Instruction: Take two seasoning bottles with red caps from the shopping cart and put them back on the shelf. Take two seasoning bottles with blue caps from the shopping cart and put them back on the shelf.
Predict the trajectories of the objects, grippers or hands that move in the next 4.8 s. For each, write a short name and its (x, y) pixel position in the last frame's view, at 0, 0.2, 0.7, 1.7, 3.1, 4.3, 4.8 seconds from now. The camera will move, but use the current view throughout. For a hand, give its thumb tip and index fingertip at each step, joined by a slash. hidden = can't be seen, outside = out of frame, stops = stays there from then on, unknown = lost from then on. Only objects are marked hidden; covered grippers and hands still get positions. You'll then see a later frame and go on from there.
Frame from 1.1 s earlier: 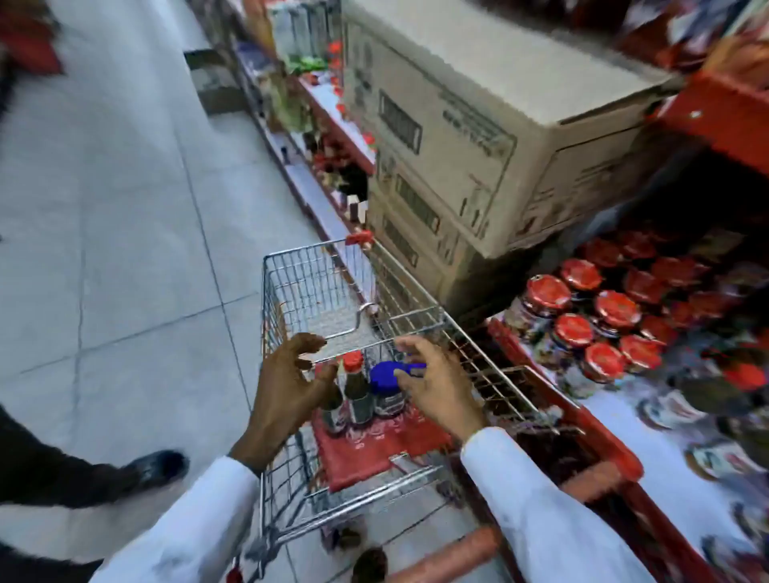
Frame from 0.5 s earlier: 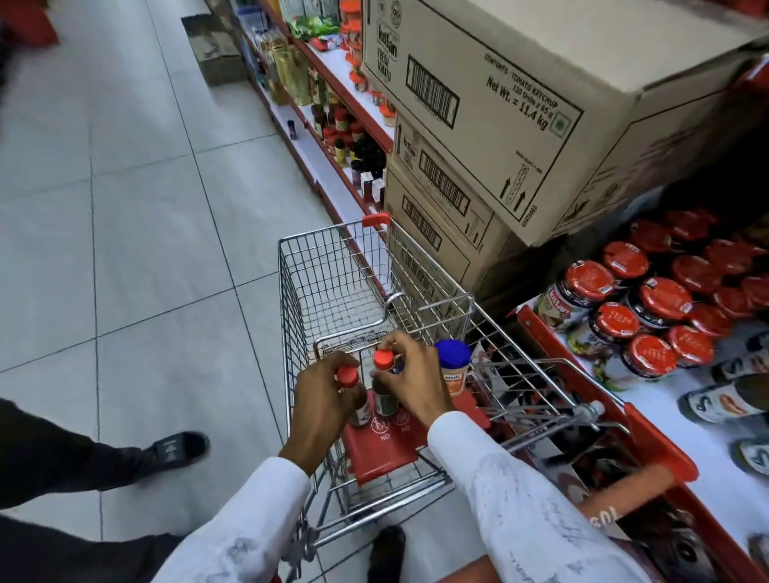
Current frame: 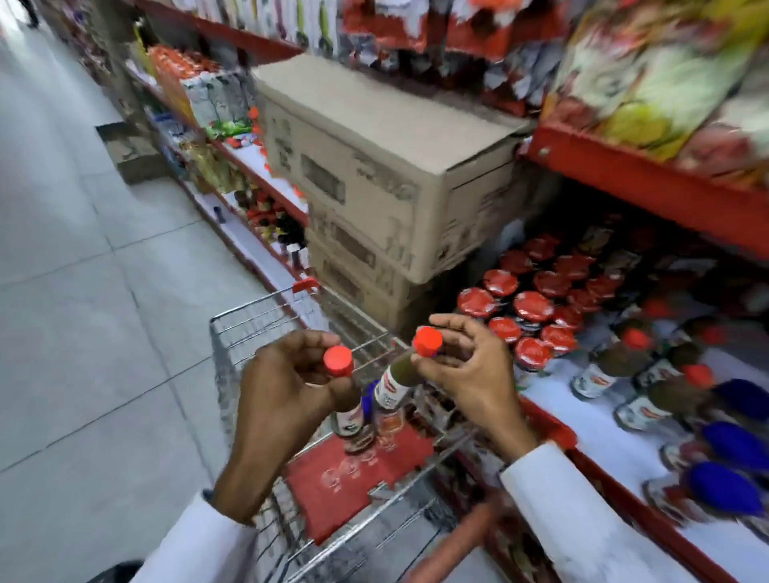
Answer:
red-capped sauce bottle: (345, 394) (458, 374) (645, 399) (598, 391) (588, 387) stops
red-capped sauce bottle: (402, 373) (520, 378) (717, 428) (649, 429) (636, 422) stops
blue-lidded jar with dark contents: (362, 430) (362, 430) (362, 430) (362, 430) (355, 422) outside outside
blue-lidded jar with orange label: (389, 417) (389, 417) (389, 417) (389, 417) (385, 404) outside outside
left hand: (347, 392)/(340, 350) (455, 367)/(460, 323) (647, 381)/(671, 352) (612, 388)/(636, 355) (372, 430)/(341, 421) outside outside
right hand: (416, 367)/(429, 326) (531, 371)/(539, 324) (735, 429)/(750, 382) (668, 428)/(679, 385) (376, 417)/(388, 387) outside outside

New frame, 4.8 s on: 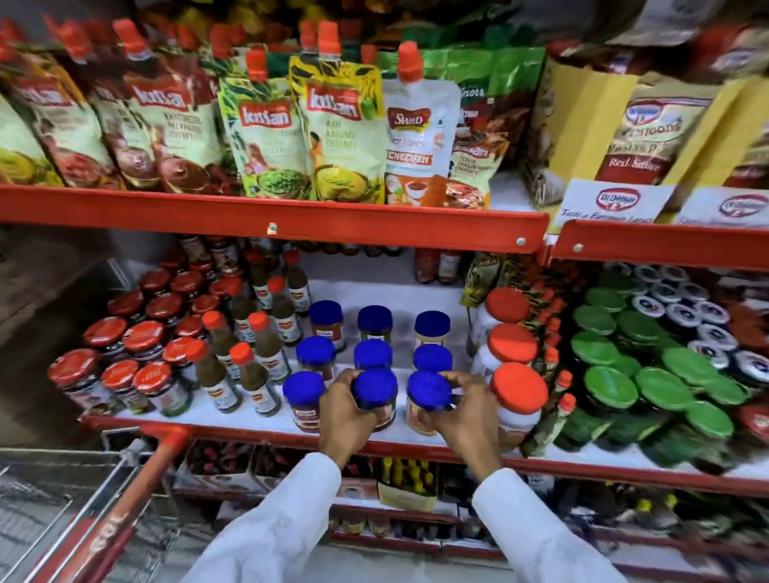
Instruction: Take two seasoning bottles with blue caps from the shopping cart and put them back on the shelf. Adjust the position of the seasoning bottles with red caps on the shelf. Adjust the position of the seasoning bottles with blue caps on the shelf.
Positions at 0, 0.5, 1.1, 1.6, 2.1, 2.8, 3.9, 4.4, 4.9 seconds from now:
left hand: (385, 411)/(374, 380) (383, 414)/(371, 374) (201, 392)/(193, 381) (210, 359)/(194, 354) (213, 366)/(204, 354) (208, 370)/(201, 360) (321, 408)/(325, 401) (344, 405)/(358, 395) (342, 397)/(346, 373)
right hand: (417, 413)/(433, 380) (418, 414)/(439, 381) (291, 386)/(296, 359) (230, 370)/(244, 357) (239, 371)/(249, 352) (225, 368)/(240, 354) (390, 402)/(378, 363) (387, 408)/(375, 382) (399, 410)/(398, 379)

